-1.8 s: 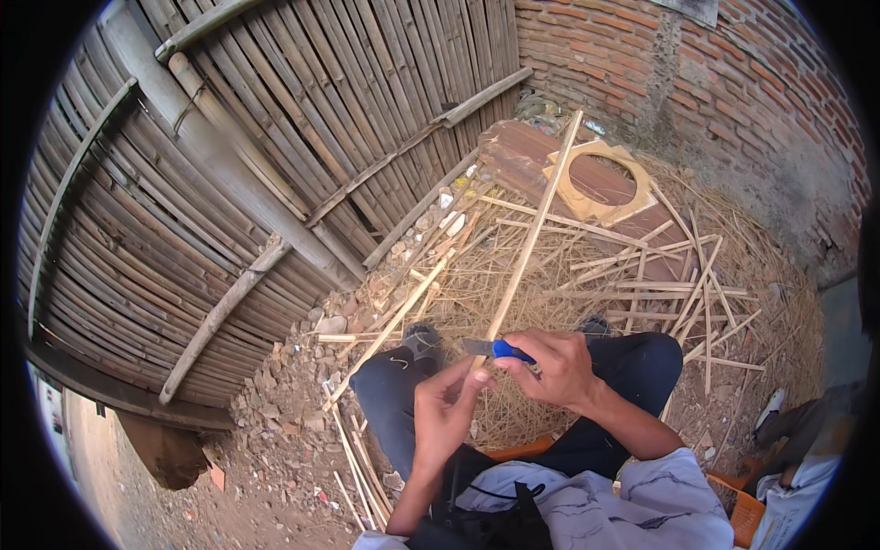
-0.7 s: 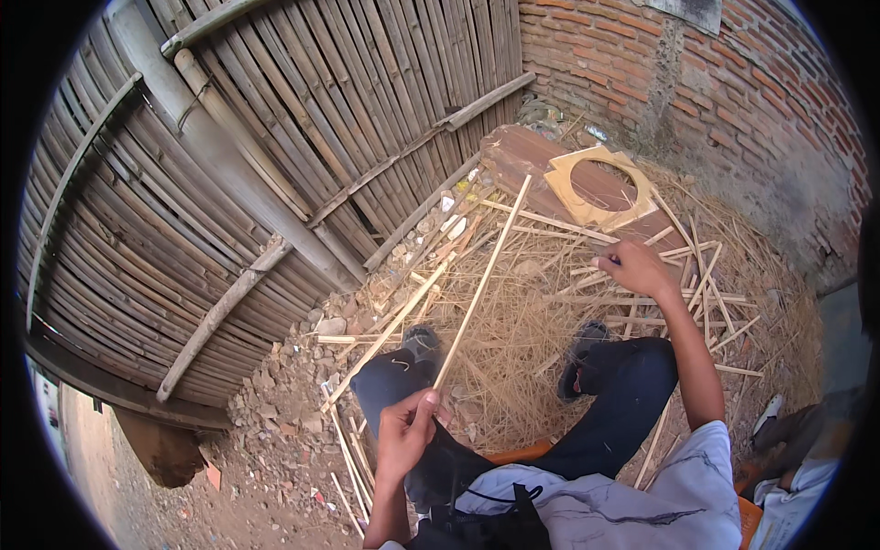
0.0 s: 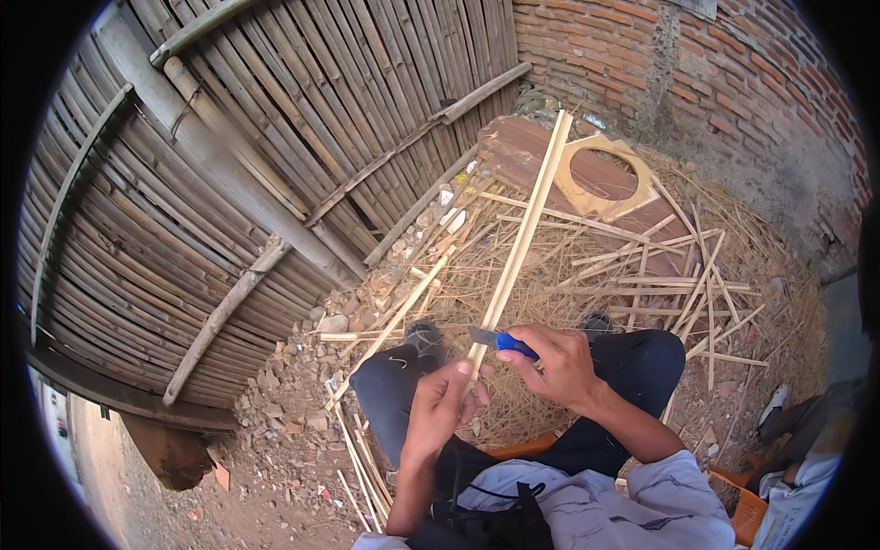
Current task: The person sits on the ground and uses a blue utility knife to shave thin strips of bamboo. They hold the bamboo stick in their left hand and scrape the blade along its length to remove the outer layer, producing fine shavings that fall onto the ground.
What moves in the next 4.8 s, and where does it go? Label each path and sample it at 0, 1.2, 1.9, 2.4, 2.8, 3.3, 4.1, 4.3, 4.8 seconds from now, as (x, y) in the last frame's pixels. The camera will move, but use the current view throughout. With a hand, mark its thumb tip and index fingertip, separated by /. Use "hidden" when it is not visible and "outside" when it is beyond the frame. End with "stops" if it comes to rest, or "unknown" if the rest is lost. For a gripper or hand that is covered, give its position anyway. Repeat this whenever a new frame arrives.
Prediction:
blue utility knife: (507, 342) (589, 199) (587, 223) (602, 218) (618, 209) (513, 356) (519, 343) (520, 342) (580, 273)
long flat bamboo strip: (524, 239) (513, 295) (502, 264) (547, 269) (557, 257) (542, 224) (545, 230) (546, 232) (540, 259)
left hand: (464, 363)/(490, 370) (454, 397)/(469, 396) (439, 382)/(466, 391) (481, 387)/(491, 391) (476, 387)/(489, 384) (478, 375)/(495, 373) (478, 383)/(493, 381) (478, 384)/(493, 384) (473, 399)/(488, 401)
right hand: (501, 357)/(512, 336) (578, 203)/(585, 196) (565, 232)/(560, 211) (563, 219)/(554, 212) (599, 201)/(588, 201) (507, 371)/(520, 345) (515, 358)/(525, 334) (517, 355)/(529, 334) (568, 283)/(580, 268)

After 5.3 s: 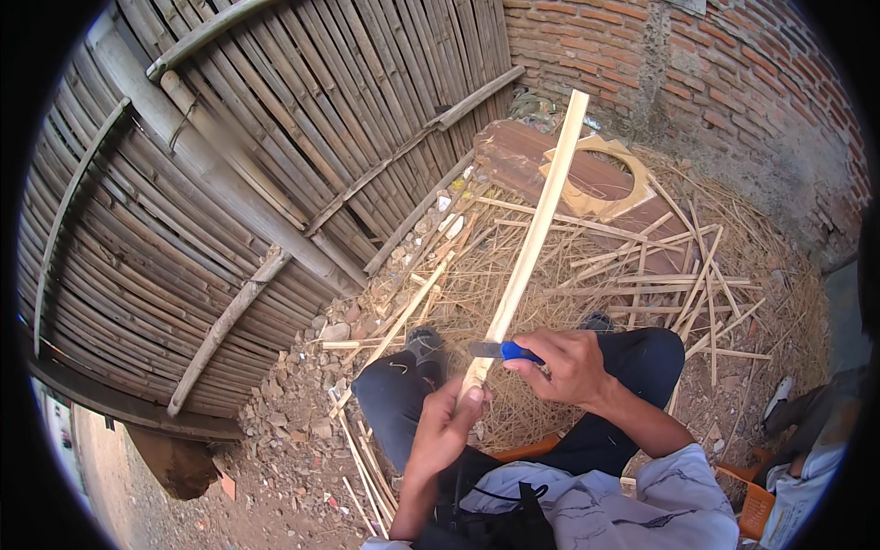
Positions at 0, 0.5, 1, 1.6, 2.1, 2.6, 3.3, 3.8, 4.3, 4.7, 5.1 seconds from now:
blue utility knife: (512, 351) (523, 341) (562, 280) (643, 163) (606, 260) (508, 351) (488, 354) (552, 259) (601, 189) (504, 343) (495, 354)
long flat bamboo strip: (536, 236) (546, 241) (546, 248) (495, 296) (486, 244) (511, 219) (510, 227) (511, 268) (491, 274) (516, 241) (516, 240)
left hand: (478, 389)/(489, 398) (478, 393)/(487, 405) (469, 398)/(477, 408) (432, 415)/(438, 427) (440, 389)/(446, 395) (460, 377)/(467, 397) (464, 380)/(472, 383) (455, 406)/(458, 403) (438, 403)/(444, 428) (460, 384)/(468, 416) (463, 383)/(472, 415)
right hand: (506, 367)/(518, 344) (518, 353)/(529, 331) (551, 292)/(564, 274) (631, 160)/(637, 162) (605, 270)/(609, 256) (500, 366)/(510, 341) (486, 367)/(497, 342) (541, 273)/(550, 253) (593, 191)/(596, 187) (497, 358)/(506, 337) (489, 371)/(500, 345)

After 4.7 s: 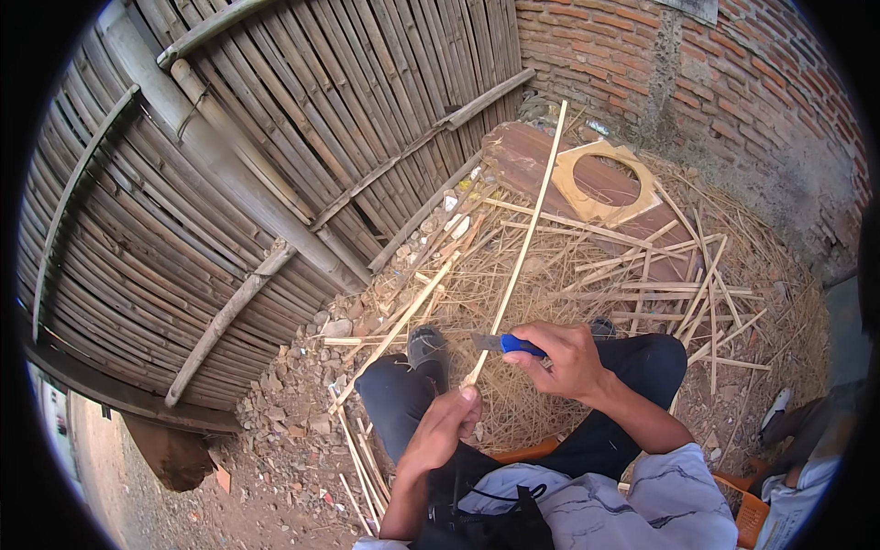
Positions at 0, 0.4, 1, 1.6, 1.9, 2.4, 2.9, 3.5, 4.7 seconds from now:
blue utility knife: (512, 344) (502, 355) (567, 254) (587, 214) (554, 255) (572, 253) (584, 246) (539, 299) (502, 343)
long flat bamboo strip: (527, 243) (526, 242) (526, 266) (477, 263) (507, 272) (528, 280) (539, 272) (531, 236) (535, 220)
left hand: (466, 384)/(472, 416) (469, 383)/(476, 416) (454, 400)/(456, 429) (417, 392)/(427, 419) (444, 379)/(473, 415) (475, 368)/(489, 364) (493, 383)/(486, 359) (476, 374)/(484, 356) (469, 367)/(481, 382)
right hand: (504, 359)/(513, 338) (496, 372)/(508, 346) (559, 264)/(567, 247) (568, 217)/(564, 213) (522, 270)/(514, 252) (537, 272)/(531, 240) (548, 259)/(544, 234) (532, 313)/(533, 290) (500, 357)/(507, 333)

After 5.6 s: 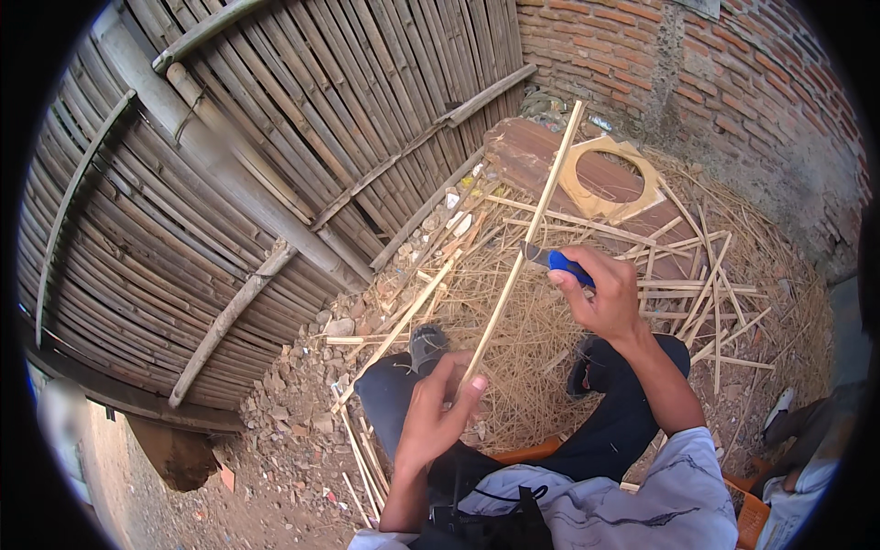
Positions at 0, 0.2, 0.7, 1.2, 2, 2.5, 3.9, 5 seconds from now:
blue utility knife: (561, 263) (559, 260) (551, 273) (629, 157) (545, 283) (491, 350) (595, 226) (533, 302)
long flat bamboo strip: (525, 247) (526, 240) (528, 260) (498, 300) (501, 247) (510, 236) (480, 285) (507, 270)
left hand: (478, 376)/(478, 357) (479, 360)/(482, 352) (476, 378)/(475, 364) (439, 401)/(448, 398) (453, 356)/(479, 362) (477, 358)/(483, 372) (438, 381)/(457, 411) (479, 365)/(481, 369)
right hand: (550, 275)/(561, 255) (551, 272)/(562, 253) (545, 280)/(556, 261) (619, 154)/(626, 158) (538, 293)/(545, 278) (491, 363)/(496, 341) (578, 227)/(573, 218) (521, 312)/(522, 285)

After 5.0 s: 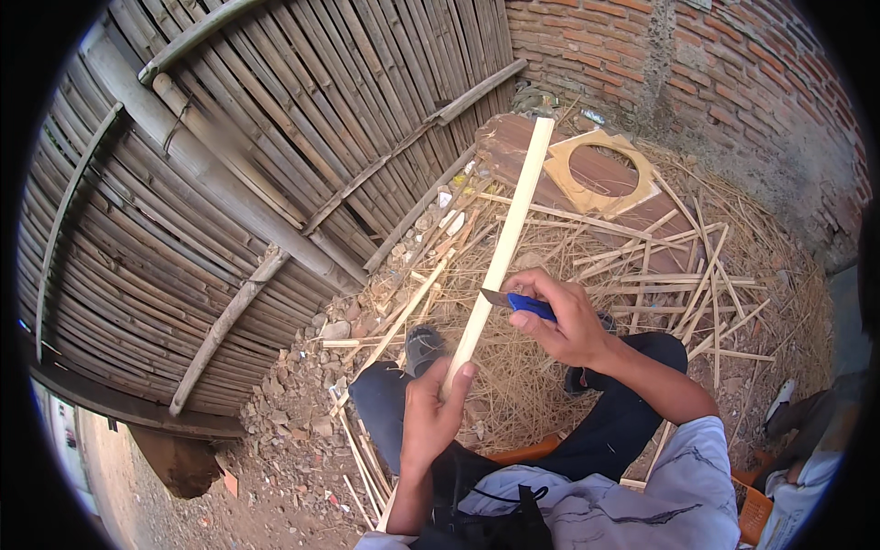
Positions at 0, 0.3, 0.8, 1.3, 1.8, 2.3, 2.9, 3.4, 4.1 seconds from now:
blue utility knife: (523, 304) (535, 307) (556, 280) (493, 345) (493, 347) (491, 345) (534, 279) (495, 340) (497, 339)
long flat bamboo strip: (496, 271) (520, 285) (527, 276) (506, 223) (505, 213) (500, 214) (498, 248) (505, 230) (507, 221)
left hand: (470, 369)/(473, 372) (488, 380)/(481, 361) (474, 383)/(464, 354) (477, 369)/(461, 348) (481, 368)/(471, 352) (479, 365)/(469, 347) (471, 383)/(464, 365) (475, 367)/(466, 355) (474, 367)/(478, 353)
right hand: (510, 315)/(511, 287) (502, 325)/(489, 308) (528, 288)/(516, 277) (489, 364)/(497, 336) (489, 367)/(495, 337) (489, 363)/(496, 335) (522, 296)/(535, 275) (489, 357)/(500, 333) (498, 345)/(510, 321)

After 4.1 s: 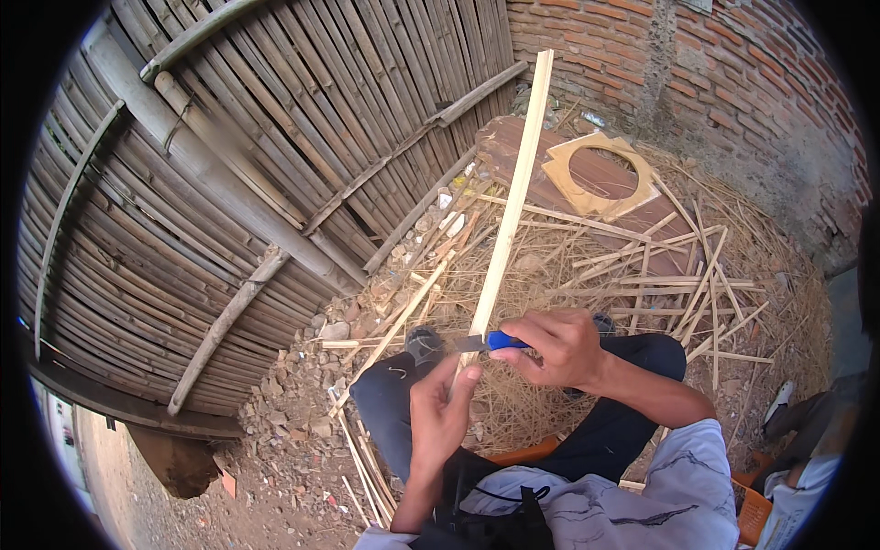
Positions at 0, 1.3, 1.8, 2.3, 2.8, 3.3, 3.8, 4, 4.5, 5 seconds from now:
blue utility knife: (498, 340) (492, 346) (599, 205) (543, 266) (496, 338) (504, 325) (525, 288) (538, 270) (586, 192) (605, 218)
long flat bamboo strip: (509, 223) (496, 225) (546, 279) (468, 251) (507, 233) (511, 235) (511, 242) (511, 252) (497, 294) (449, 286)
left hand: (475, 368)/(479, 354) (472, 358)/(481, 359) (481, 402)/(486, 397) (444, 364)/(453, 365) (482, 358)/(474, 350) (475, 359)/(470, 355) (472, 362)/(467, 362) (467, 369)/(463, 370) (444, 394)/(444, 398) (425, 392)/(410, 391)
right hand: (499, 346)/(511, 322) (488, 358)/(496, 334) (583, 202)/(587, 200) (537, 274)/(545, 267) (493, 356)/(499, 330) (497, 342)/(505, 315) (517, 303)/(528, 282) (525, 288)/(536, 270) (585, 192)/(592, 188) (596, 236)/(604, 212)

